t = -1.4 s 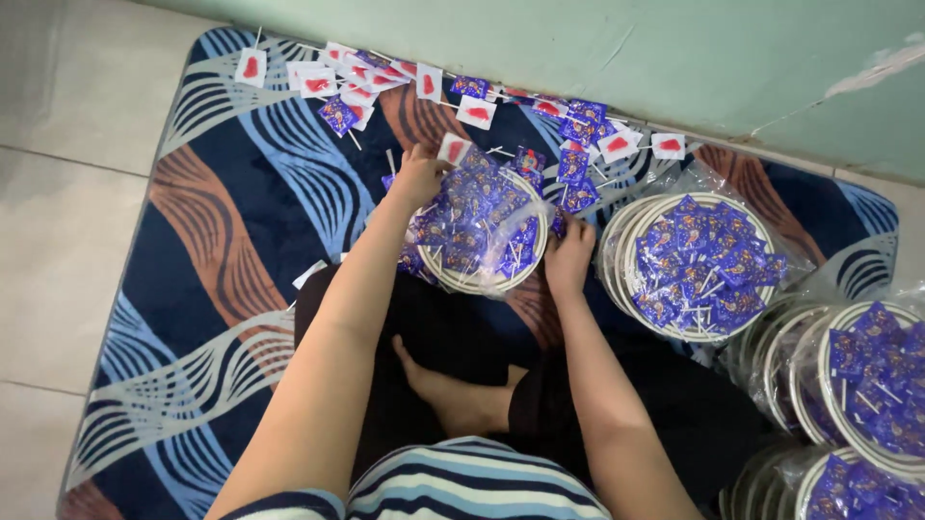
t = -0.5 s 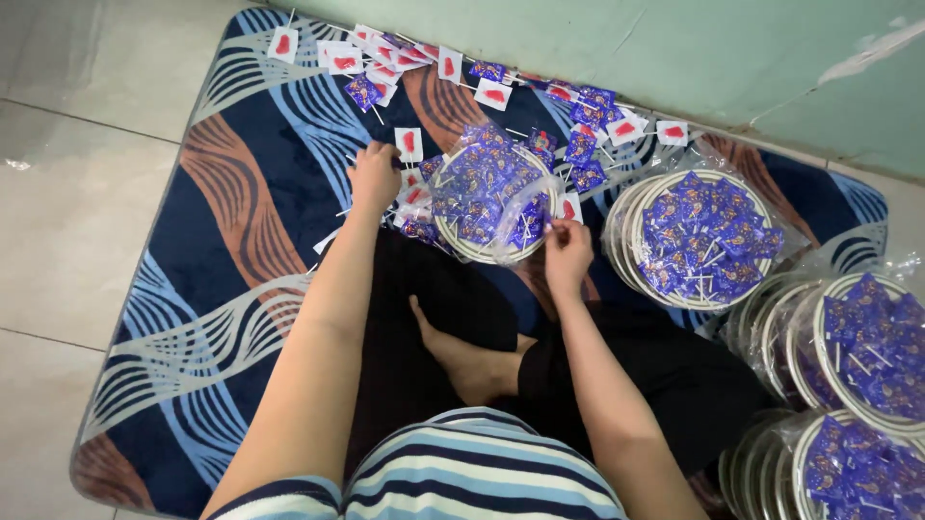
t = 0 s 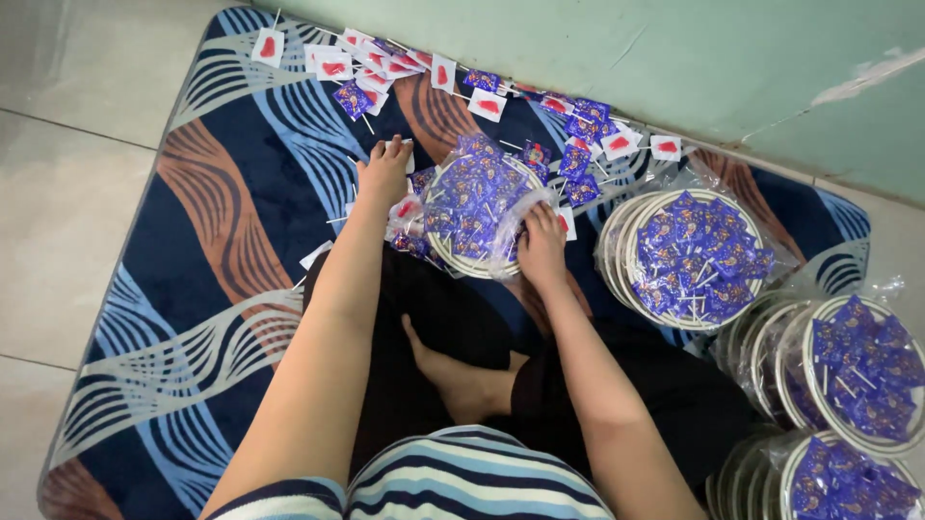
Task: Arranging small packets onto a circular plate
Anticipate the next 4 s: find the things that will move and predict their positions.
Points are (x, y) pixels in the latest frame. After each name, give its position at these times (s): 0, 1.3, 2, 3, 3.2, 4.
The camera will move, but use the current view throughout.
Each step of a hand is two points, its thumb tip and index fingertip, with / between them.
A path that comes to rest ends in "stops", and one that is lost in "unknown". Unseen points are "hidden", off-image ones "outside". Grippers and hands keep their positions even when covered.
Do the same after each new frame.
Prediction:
red lollipop in white and purple packet: (403, 153) (436, 186) (520, 219) hidden hidden hidden
purple lollipop packet: hidden (375, 187) (390, 191) (441, 239) (476, 232) (481, 211)
left hand: (397, 179)/(411, 145) (448, 195)/(450, 184) (376, 202)/(384, 176) (449, 220)/(441, 217) (434, 215)/(437, 207) (403, 210)/(408, 192)
right hand: (523, 236)/(521, 214) (528, 254)/(533, 250) (506, 236)/(517, 239) (448, 250)/(453, 245) (467, 266)/(471, 260) (494, 216)/(506, 224)

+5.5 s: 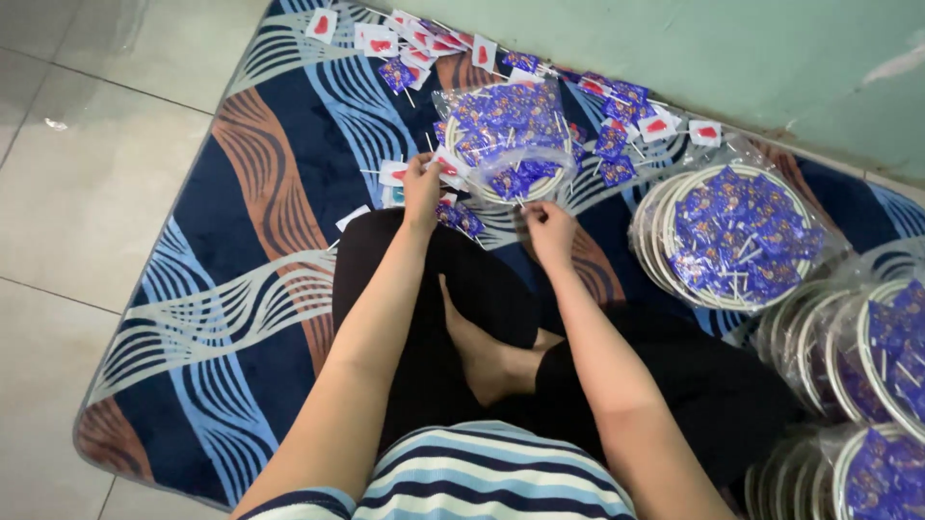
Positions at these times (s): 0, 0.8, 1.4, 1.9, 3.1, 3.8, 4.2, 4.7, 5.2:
red lollipop in white and purple packet: (393, 173) (393, 173) (393, 173) (432, 144) (531, 189) (510, 166) hidden hidden hidden
red lollipop in white and purple packet: hidden (439, 166) (439, 166) hidden hidden (438, 156) (459, 178) (527, 183) (514, 173)
blue lollipop in white packet: (395, 195) (395, 195) (395, 195) (395, 195) hidden hidden hidden hidden (417, 157)
left hand: (444, 165)/(438, 157) (485, 183)/(484, 177) (440, 175)/(432, 149) (439, 166)/(436, 140) (423, 179)/(418, 161) (441, 162)/(432, 140) (466, 182)/(448, 161) (428, 183)/(419, 173) (420, 161)/(411, 154)
right hand: (525, 209)/(528, 207) (537, 218)/(536, 217) (523, 192)/(520, 199) (513, 186)/(522, 194) (543, 226)/(545, 225) (510, 186)/(517, 189) (465, 200)/(467, 204) (532, 206)/(535, 207) (505, 175)/(524, 180)

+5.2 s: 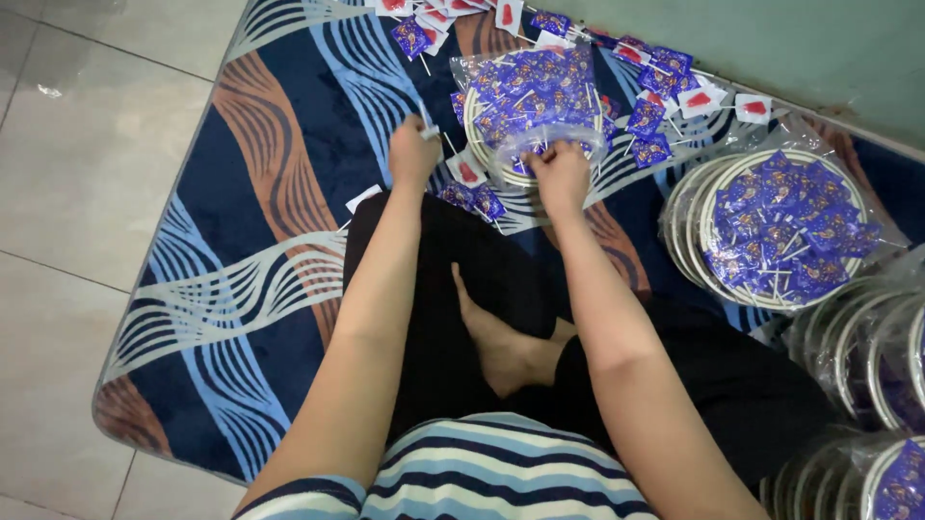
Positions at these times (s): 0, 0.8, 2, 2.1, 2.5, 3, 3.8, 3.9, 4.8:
blue lollipop in white packet: (429, 133) (521, 202) hidden hidden hidden hidden hidden hidden hidden
red lollipop in white and purple packet: (465, 169) hidden (502, 186) (516, 203) (567, 181) (547, 155) hidden hidden hidden
purple lollipop packet: (490, 204) (490, 204) (490, 204) (490, 204) (490, 204) (490, 204) (511, 218) (513, 214) (559, 144)
left hand: (433, 137)/(423, 129) (498, 196)/(500, 179) (499, 196)/(503, 174) (505, 209)/(511, 189) (468, 173)/(466, 165) (482, 205)/(477, 177) (501, 220)/(498, 204) (501, 217)/(498, 201) (501, 140)/(488, 142)
right hand: (525, 155)/(545, 161) (526, 206)/(535, 202) (535, 202)/(544, 183) (513, 213)/(528, 187) (570, 197)/(583, 195) (545, 174)/(553, 162) (533, 230)/(535, 218) (524, 227)/(527, 217) (562, 149)/(570, 168)

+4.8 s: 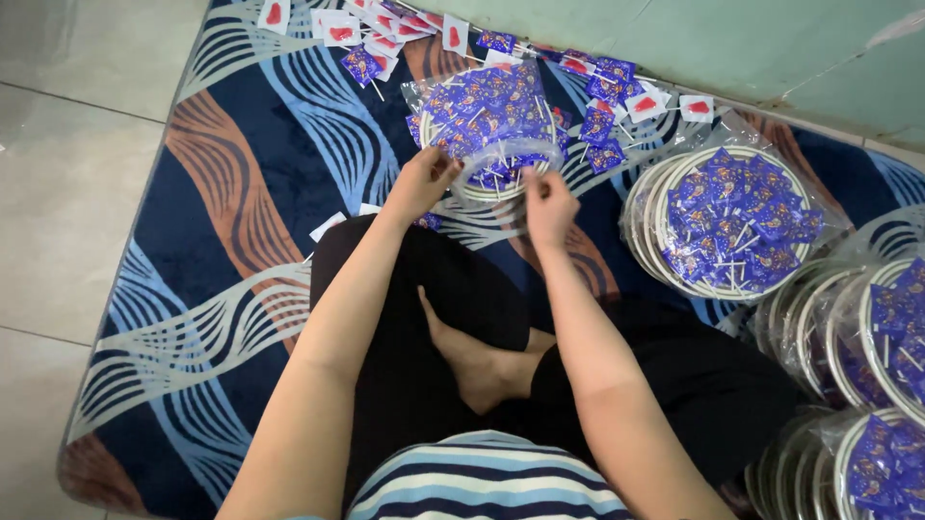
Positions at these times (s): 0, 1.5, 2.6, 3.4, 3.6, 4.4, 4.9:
purple lollipop packet: (597, 124) (505, 160) hidden hidden hidden hidden hidden
purple lollipop packet: (604, 155) (604, 155) (558, 191) hidden hidden hidden hidden
purple lollipop packet: hidden hidden hidden (554, 146) (558, 143) (535, 196) (513, 158)
left hand: (461, 166)/(449, 168) (459, 195)/(452, 173) (443, 179)/(440, 161) stops
right hand: (521, 169)/(531, 186) (499, 170)/(506, 176) (553, 217)/(558, 223) (568, 152)/(568, 151) (554, 160)/(561, 166) (538, 227)/(539, 227) (514, 162)/(519, 172)

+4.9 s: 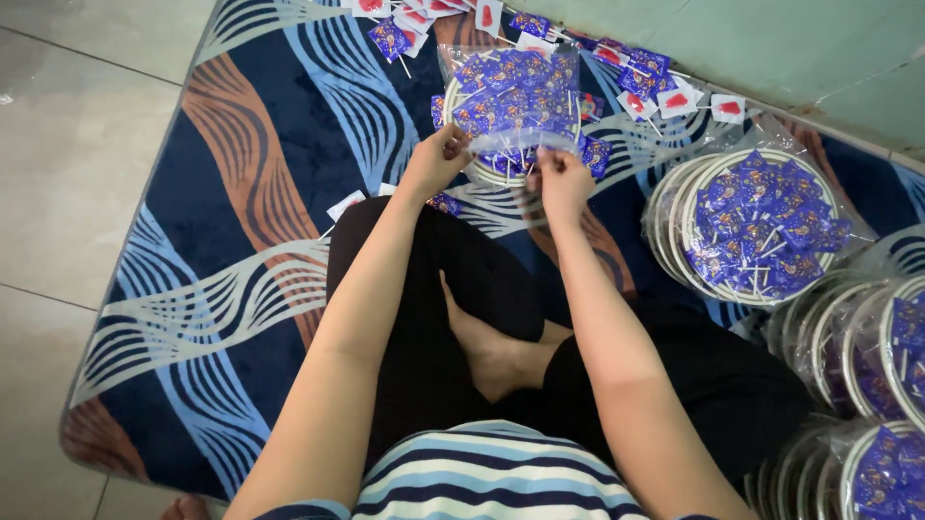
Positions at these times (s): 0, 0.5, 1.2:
purple lollipop packet: (596, 156) (584, 150) (525, 145)
left hand: (469, 161)/(467, 146) (453, 162)/(451, 135) (462, 158)/(462, 144)
right hand: (541, 150)/(545, 160) (585, 177)/(586, 180) (525, 150)/(534, 148)

